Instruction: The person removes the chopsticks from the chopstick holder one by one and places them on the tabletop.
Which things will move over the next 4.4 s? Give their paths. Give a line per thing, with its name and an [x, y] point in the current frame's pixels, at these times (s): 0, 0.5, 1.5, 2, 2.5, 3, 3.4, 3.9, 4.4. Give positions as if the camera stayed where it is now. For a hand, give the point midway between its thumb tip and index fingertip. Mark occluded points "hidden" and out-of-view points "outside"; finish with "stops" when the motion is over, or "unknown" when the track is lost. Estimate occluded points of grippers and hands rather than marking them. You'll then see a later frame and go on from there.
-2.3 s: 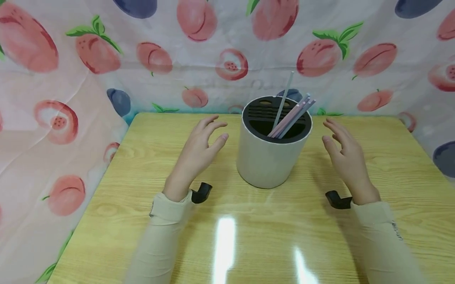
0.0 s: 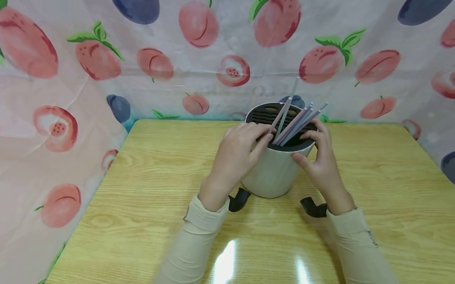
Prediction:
pink chopstick: [273, 127] [272, 129] [248, 116] [203, 99] [197, 94] [221, 114] [222, 122] [226, 134] [225, 144]
left hand: [273, 134] [273, 135] [254, 120] [220, 107] [208, 100] [225, 113] [226, 120] [229, 129] [229, 136]

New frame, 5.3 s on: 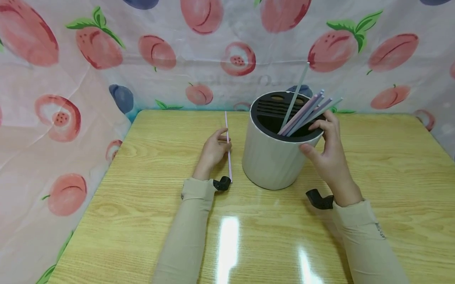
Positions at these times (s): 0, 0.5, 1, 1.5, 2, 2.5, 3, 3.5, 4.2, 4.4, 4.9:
pink chopstick: [228, 146] [232, 150] [234, 154] stops
pink chopstick: [288, 126] [288, 126] [288, 126] [288, 126] [288, 126] [288, 126] [288, 126] [285, 129] [276, 117] stops
left hand: [231, 136] [235, 142] [237, 146] [239, 141] [245, 119] [264, 119] [283, 133] [285, 135] [278, 122] [277, 123] [277, 118]

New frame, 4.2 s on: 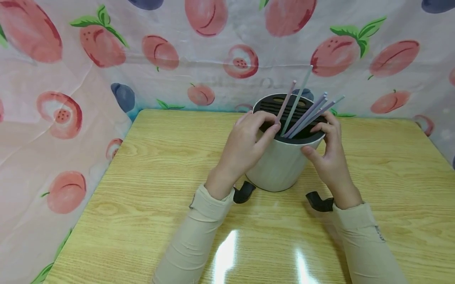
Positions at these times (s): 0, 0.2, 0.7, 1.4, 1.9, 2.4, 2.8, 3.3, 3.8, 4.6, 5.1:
pink chopstick: [278, 121] [276, 122] [276, 120] [257, 107] [220, 94] [195, 90] [199, 89] [220, 94] [225, 99] [230, 119] [229, 134]
left hand: [280, 126] [278, 126] [279, 122] [266, 112] [234, 96] [207, 89] [207, 86] [220, 88] [226, 91] [231, 106] [231, 122]

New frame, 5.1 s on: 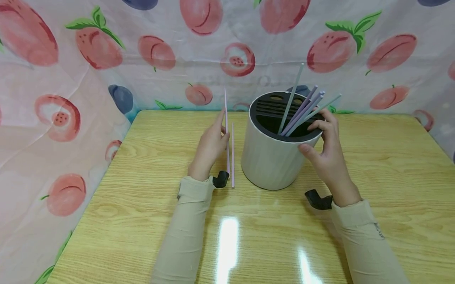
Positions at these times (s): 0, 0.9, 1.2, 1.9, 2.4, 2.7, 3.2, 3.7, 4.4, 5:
pink chopstick: [227, 133] [227, 153] [230, 154] stops
left hand: [229, 120] [231, 141] [232, 150] [235, 144] [243, 124] [248, 111] [261, 115] [274, 126] [288, 130] [286, 131]

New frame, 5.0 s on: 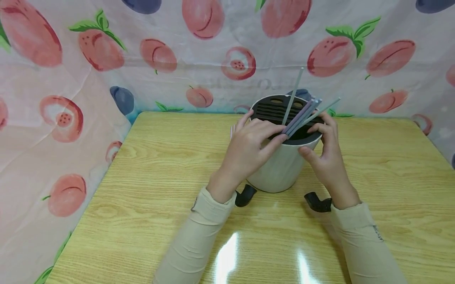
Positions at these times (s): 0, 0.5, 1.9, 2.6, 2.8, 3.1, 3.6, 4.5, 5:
purple chopstick: [287, 131] [280, 127] [217, 99] [207, 93] [221, 100] [231, 109] [233, 116] [224, 137] [226, 156]
left hand: [287, 134] [282, 130] [228, 103] [213, 94] [228, 100] [237, 107] [237, 113] [227, 124] [227, 136]

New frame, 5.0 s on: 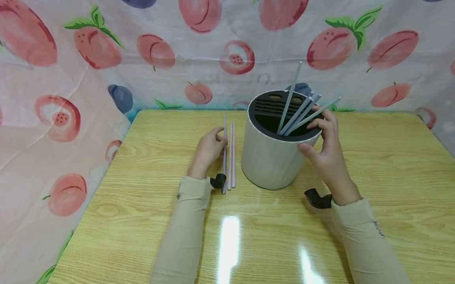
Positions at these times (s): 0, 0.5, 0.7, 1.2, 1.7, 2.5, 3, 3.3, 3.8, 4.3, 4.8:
blue chopstick: [291, 123] [291, 123] [291, 123] [291, 123] [291, 123] [291, 123] [291, 123] [291, 123] [285, 122] [278, 113] [273, 112]
left hand: [227, 133] [230, 140] [231, 140] [232, 142] [237, 127] [255, 115] [282, 127] [289, 130] [287, 127] [282, 120] [276, 117]

